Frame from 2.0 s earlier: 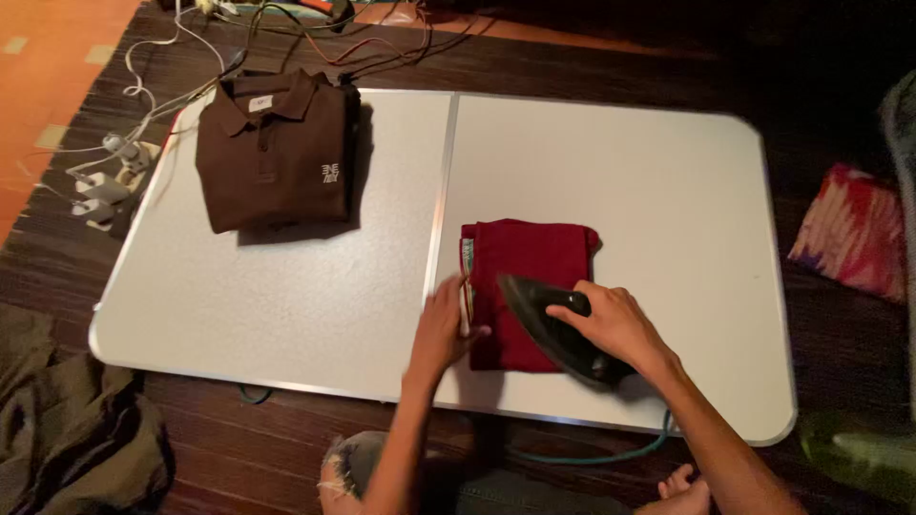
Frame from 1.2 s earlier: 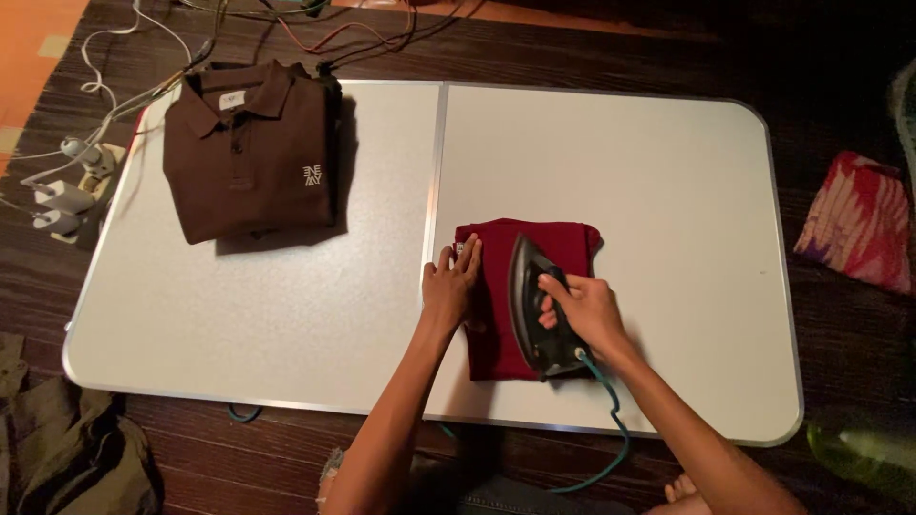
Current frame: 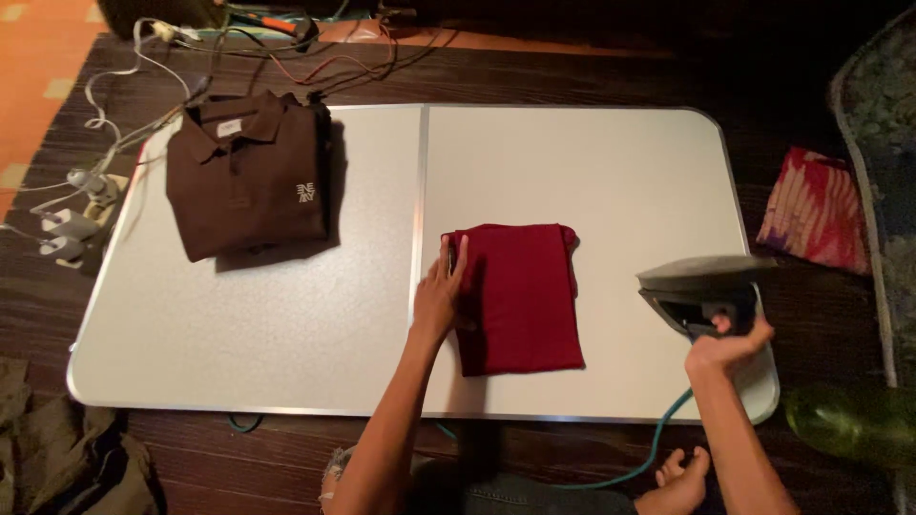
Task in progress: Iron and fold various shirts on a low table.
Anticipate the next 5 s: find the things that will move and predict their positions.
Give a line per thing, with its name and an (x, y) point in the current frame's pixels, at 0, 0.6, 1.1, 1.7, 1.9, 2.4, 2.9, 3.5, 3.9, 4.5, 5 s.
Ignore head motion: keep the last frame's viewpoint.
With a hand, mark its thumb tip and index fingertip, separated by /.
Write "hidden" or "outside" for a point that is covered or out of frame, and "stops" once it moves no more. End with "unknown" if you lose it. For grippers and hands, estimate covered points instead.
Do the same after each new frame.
left hand: (460, 314)/(461, 243) (465, 255)/(432, 244) (452, 261)/(428, 248) (552, 231)/(537, 189) (501, 225)/(485, 199) (456, 259)/(448, 247) (454, 247)/(451, 238) (465, 257)/(453, 247) (451, 248)/(438, 226) (461, 236)/(448, 219) (487, 351)/(469, 331)
right hand: (764, 314)/(750, 309) (483, 402)/(482, 357) (477, 383)/(472, 374) (596, 362)/(593, 355) (607, 351)/(615, 342) (572, 249)/(583, 232) (568, 221)/(570, 210) (704, 366)/(724, 372) (564, 302)/(574, 276) (569, 221)/(572, 216) (749, 361)/(809, 361)

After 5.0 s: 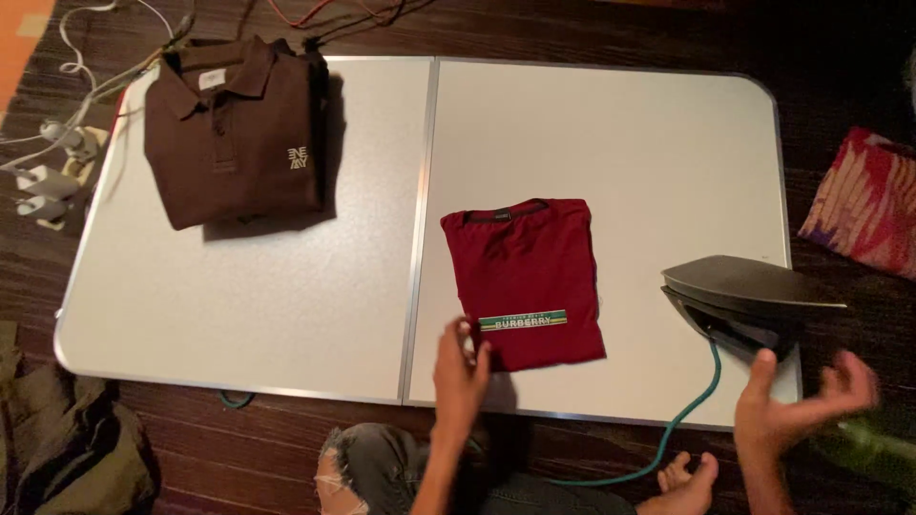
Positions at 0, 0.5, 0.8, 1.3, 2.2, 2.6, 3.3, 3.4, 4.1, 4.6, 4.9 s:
black clothes iron: (746, 302) (699, 308) (562, 324) (535, 307) (581, 317) (586, 255) (506, 298) (510, 305) (532, 313) (571, 284) (635, 269)
red T-shirt with green logo stripe: (525, 283) (540, 315) (534, 308) (534, 296) (532, 292) (533, 289) (542, 289) (541, 290) (536, 294) (530, 286) (529, 287)
left hand: (484, 341)/(465, 318) (517, 390)/(497, 363) (443, 273)/(429, 260) (446, 253)/(444, 252) (485, 293)/(467, 255) (478, 287)/(457, 246) (452, 257)/(452, 249) (451, 256)/(451, 246) (452, 256)/(455, 248) (481, 275)/(462, 247) (475, 263)/(453, 242)
right hand: (760, 361)/(825, 364) (702, 286)/(733, 298) (544, 294)/(570, 286) (526, 289)/(553, 289) (585, 287)/(615, 296) (593, 222)/(623, 233) (509, 293)/(537, 291) (521, 303)/(546, 298) (537, 304)/(566, 308) (582, 258)/(612, 269) (659, 243)/(680, 258)

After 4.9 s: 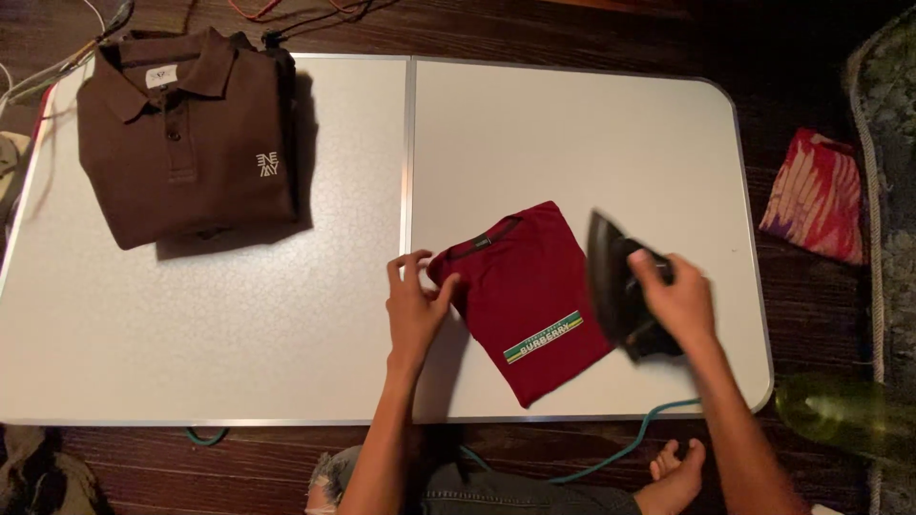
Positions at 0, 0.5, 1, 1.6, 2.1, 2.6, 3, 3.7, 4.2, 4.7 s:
black clothes iron: (627, 286) (706, 273) (684, 301) stops
red T-shirt with green logo stripe: (521, 300) (521, 300) (526, 316) (525, 321) (352, 275) (180, 163) stops
black polo shirt: hidden hidden outside outside outside outside outside outside outside (598, 467)
left hand: (460, 279)/(435, 257) (462, 316)/(434, 306) (481, 317)/(450, 315) (480, 317)/(468, 310) (278, 305)/(265, 280) (10, 488)/outside outside outside (524, 429)/(513, 365) (419, 378)/(447, 304)
right hand: (637, 257)/(652, 269) (756, 286)/(737, 279) (748, 332)/(741, 306) (542, 277)/(564, 265) (411, 246)/(410, 209) (426, 208)/(431, 193) (498, 258)/(497, 246) (597, 443)/(612, 401) (910, 346)/outside (797, 282)/(807, 245)

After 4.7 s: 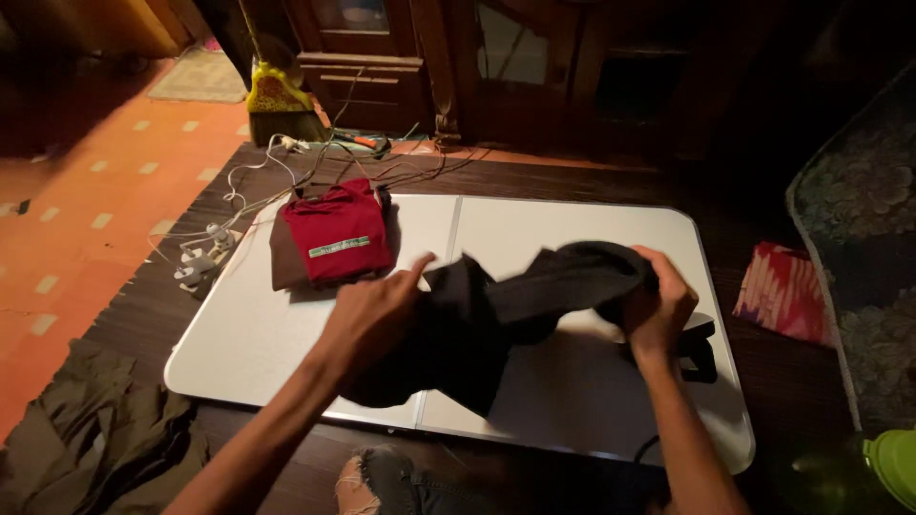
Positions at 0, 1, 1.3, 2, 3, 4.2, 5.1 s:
black clothes iron: (693, 351) (693, 351) (693, 351) (693, 351) (693, 351) (521, 333) (563, 350)
black polo shirt: (472, 326) (401, 487) (515, 398) (507, 259) (499, 288) stops
left hand: (404, 295)/(420, 255) (247, 235)/(238, 223) (293, 215)/(289, 207) (425, 363)/(412, 338) (420, 387)/(412, 346) (467, 326)/(462, 299) (468, 327)/(462, 300)

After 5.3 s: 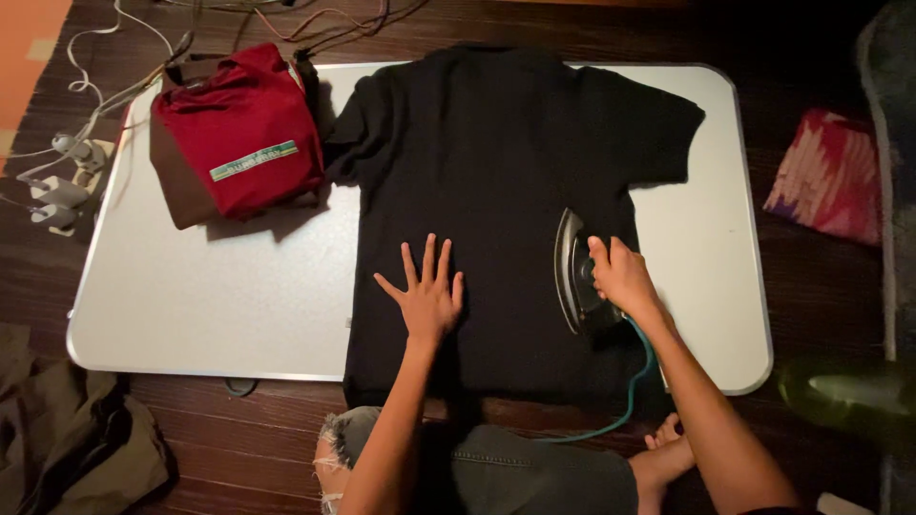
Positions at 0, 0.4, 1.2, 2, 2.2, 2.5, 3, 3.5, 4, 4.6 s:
black clothes iron: (585, 275) (614, 269) (532, 273) (471, 332) (456, 293) (440, 288) (437, 367) (524, 305) (572, 281) (569, 230)
left hand: (458, 273)/(446, 241) (456, 273)/(444, 241) (398, 262)/(397, 215) (376, 251)/(392, 221) (389, 239)/(403, 221) (389, 237)/(404, 218) (397, 237)/(404, 217) (421, 253)/(404, 220) (473, 250)/(449, 218) (511, 273)/(494, 236)
right hand: (589, 241)/(597, 264) (628, 233)/(637, 257) (527, 254)/(551, 251) (457, 343)/(472, 329) (429, 282)/(451, 278) (400, 278)/(419, 271) (420, 386)/(436, 366) (510, 281)/(535, 274) (565, 253)/(591, 244) (564, 195)/(593, 189)

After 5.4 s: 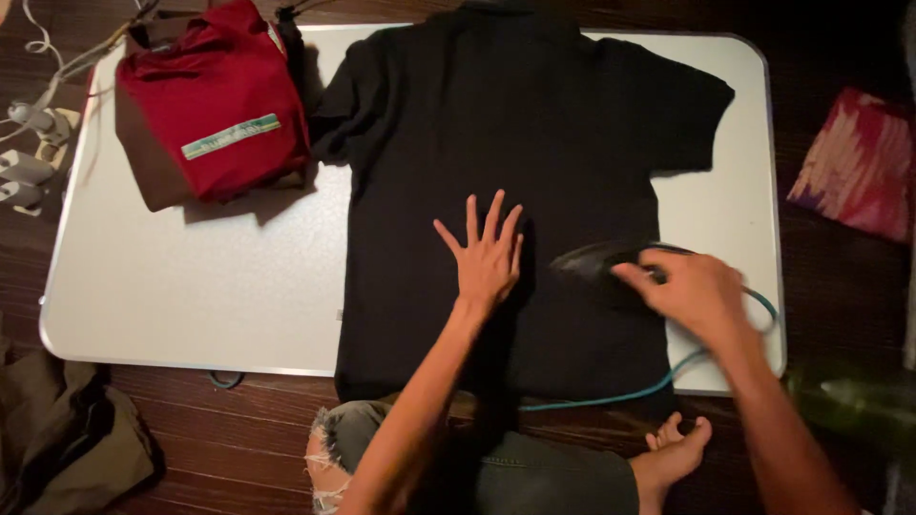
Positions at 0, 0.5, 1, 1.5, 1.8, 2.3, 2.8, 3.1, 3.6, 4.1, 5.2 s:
black clothes iron: (618, 272) (619, 322) (662, 378) (513, 353) (419, 315) (440, 388) (570, 285) (599, 242) (670, 250) (790, 290) (792, 295)
black polo shirt: (504, 200) (504, 200) (504, 200) (504, 200) (504, 200) (504, 200) (504, 200) (504, 200) (504, 200) (504, 200) (509, 254)
left hand: (519, 237)/(515, 205) (532, 245)/(536, 211) (531, 245)/(534, 208) (370, 274)/(387, 236) (358, 274)/(380, 240) (361, 270)/(373, 238) (482, 273)/(471, 237) (483, 272)/(472, 234) (481, 273)/(470, 236) (436, 264)/(430, 227) (401, 204)/(388, 165)
right hand: (617, 268)/(645, 266) (585, 347)/(613, 347) (631, 403)/(654, 400) (506, 342)/(537, 318) (398, 311)/(415, 282) (416, 404)/(417, 359) (552, 254)/(580, 263) (589, 197)/(604, 227) (686, 231)/(687, 243) (859, 315)/(831, 314) (598, 168)/(609, 144)

